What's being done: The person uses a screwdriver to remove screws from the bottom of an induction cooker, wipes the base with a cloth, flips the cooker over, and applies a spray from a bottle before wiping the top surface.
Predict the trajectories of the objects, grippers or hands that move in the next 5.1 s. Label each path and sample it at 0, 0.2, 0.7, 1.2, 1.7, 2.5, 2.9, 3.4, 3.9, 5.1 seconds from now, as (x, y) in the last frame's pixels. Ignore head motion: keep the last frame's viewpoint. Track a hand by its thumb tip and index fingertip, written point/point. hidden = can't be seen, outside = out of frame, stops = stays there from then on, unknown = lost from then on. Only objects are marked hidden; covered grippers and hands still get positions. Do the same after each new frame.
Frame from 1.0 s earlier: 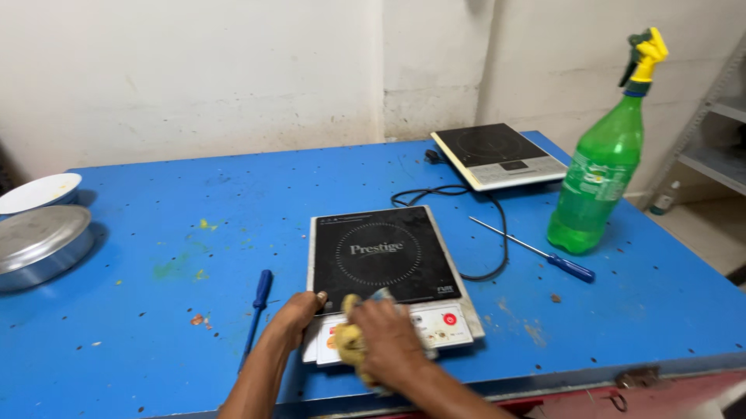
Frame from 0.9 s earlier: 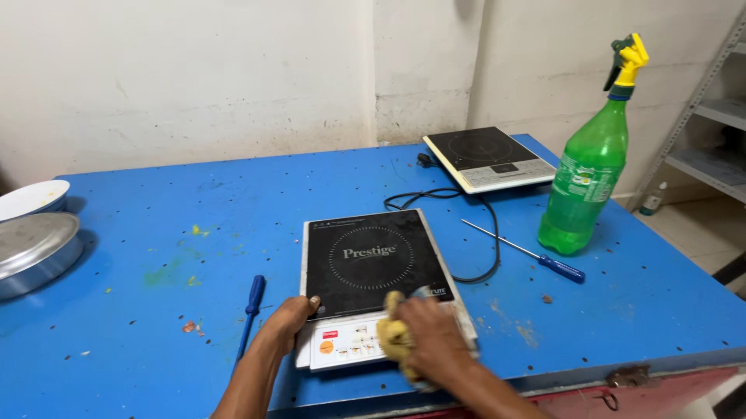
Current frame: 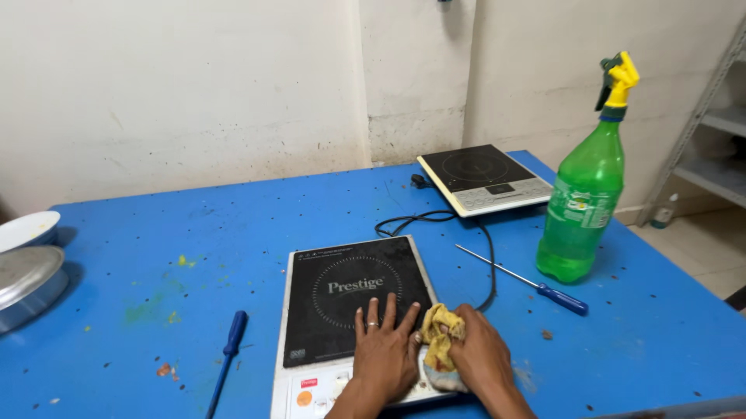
yellow and blue cleaning cloth: (441, 343) (421, 279) (404, 251) (449, 355) (465, 397) (451, 370) (450, 367) (436, 353) (441, 371) (458, 336)
left hand: (416, 333)/(413, 300) (419, 338)/(418, 305) (413, 339)/(410, 304) (434, 376)/(417, 318) (407, 410)/(420, 327) (411, 415)/(417, 331) (413, 407)/(420, 327) (413, 410)/(420, 330) (411, 407)/(419, 330) (351, 351)/(331, 313)
right hand: (449, 333)/(452, 314) (429, 273)/(436, 258) (413, 244)/(414, 233) (464, 351)/(460, 327) (459, 383)/(471, 364) (450, 357)/(458, 341) (452, 358)/(461, 342) (440, 341)/(454, 328) (448, 359)/(456, 342) (462, 330)/(453, 303)

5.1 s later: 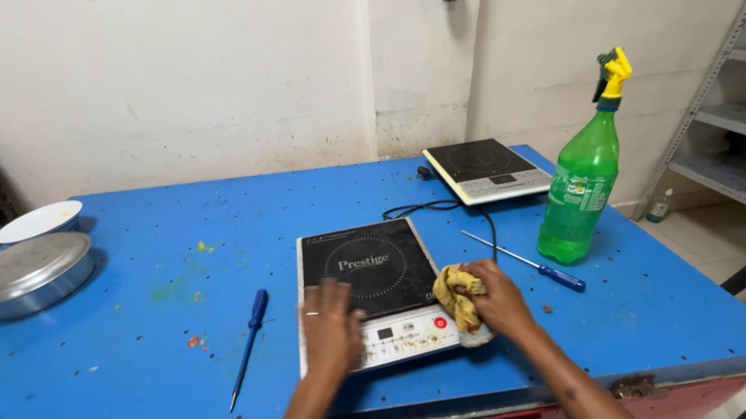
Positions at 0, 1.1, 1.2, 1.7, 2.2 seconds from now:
yellow and blue cleaning cloth: (460, 303) (468, 312) (471, 297) (376, 255) (399, 261)
left hand: (364, 315)/(345, 282) (340, 312)/(295, 292) (338, 313)/(295, 293) (338, 314)/(301, 290) (338, 312)/(336, 286)
right hand: (464, 296)/(456, 272) (478, 310)/(461, 282) (483, 293)/(471, 268) (393, 279)/(378, 248) (588, 123)/(651, 100)

